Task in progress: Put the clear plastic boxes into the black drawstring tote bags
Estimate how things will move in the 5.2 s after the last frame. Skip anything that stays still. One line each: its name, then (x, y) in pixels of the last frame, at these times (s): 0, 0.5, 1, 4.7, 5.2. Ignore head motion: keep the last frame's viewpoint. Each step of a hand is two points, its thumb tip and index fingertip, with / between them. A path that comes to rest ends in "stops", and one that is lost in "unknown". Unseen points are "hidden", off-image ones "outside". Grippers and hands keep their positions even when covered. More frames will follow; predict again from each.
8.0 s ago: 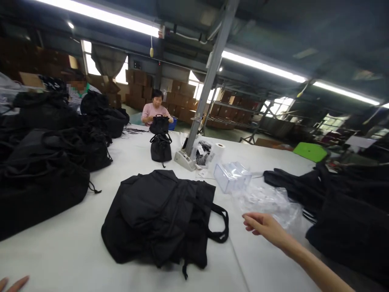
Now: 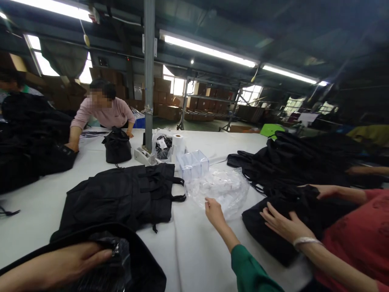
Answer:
clear plastic box: hidden hidden (187, 167) hidden outside
clear plastic bag: (216, 188) (219, 192) (214, 194) hidden outside
right hand: (207, 204)/(204, 201) (218, 197)/(220, 204) (196, 189)/(197, 191) unknown

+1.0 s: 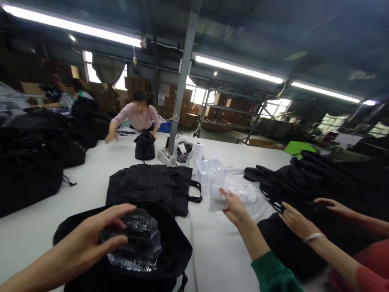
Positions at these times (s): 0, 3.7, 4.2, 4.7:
black drawstring tote bag: (128, 251) (128, 251) (111, 291) (107, 283)
clear plastic box: (211, 170) hidden (128, 265) (109, 267)
clear plastic bag: (234, 195) hidden (123, 282) (106, 276)
left hand: (126, 232)/(133, 199) outside outside outside

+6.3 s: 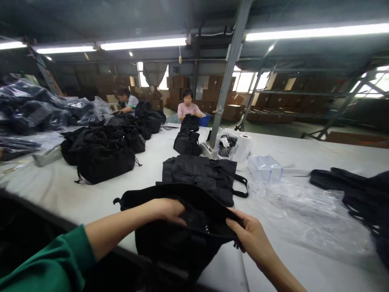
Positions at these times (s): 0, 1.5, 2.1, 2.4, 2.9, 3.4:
black drawstring tote bag: (179, 231) (169, 237) (169, 234) (172, 234) stops
left hand: (183, 224)/(182, 218) (170, 234)/(176, 253) (173, 222)/(175, 244) (174, 220)/(177, 241) (174, 219)/(173, 245) (175, 216)/(177, 238)
right hand: (226, 216)/(220, 208) (178, 219)/(174, 224) (180, 223)/(173, 228) (180, 223)/(171, 227) (184, 217)/(176, 219) (183, 221)/(174, 224)

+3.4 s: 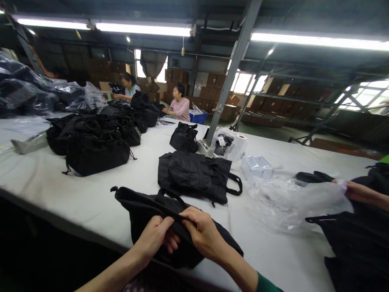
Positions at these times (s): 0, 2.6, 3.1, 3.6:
black drawstring tote bag: (170, 227) (191, 239) (190, 220) (193, 216)
right hand: (184, 218)/(176, 220) (314, 205)/(307, 205) (286, 204)/(281, 206) (260, 222)/(252, 225)

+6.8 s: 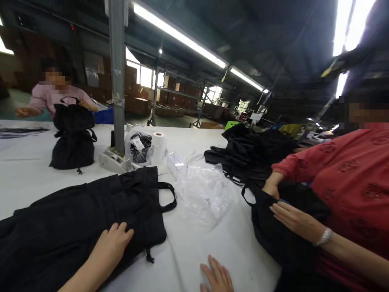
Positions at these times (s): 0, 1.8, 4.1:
black drawstring tote bag: (85, 227) outside outside
left hand: (120, 238)/(132, 229) outside unknown

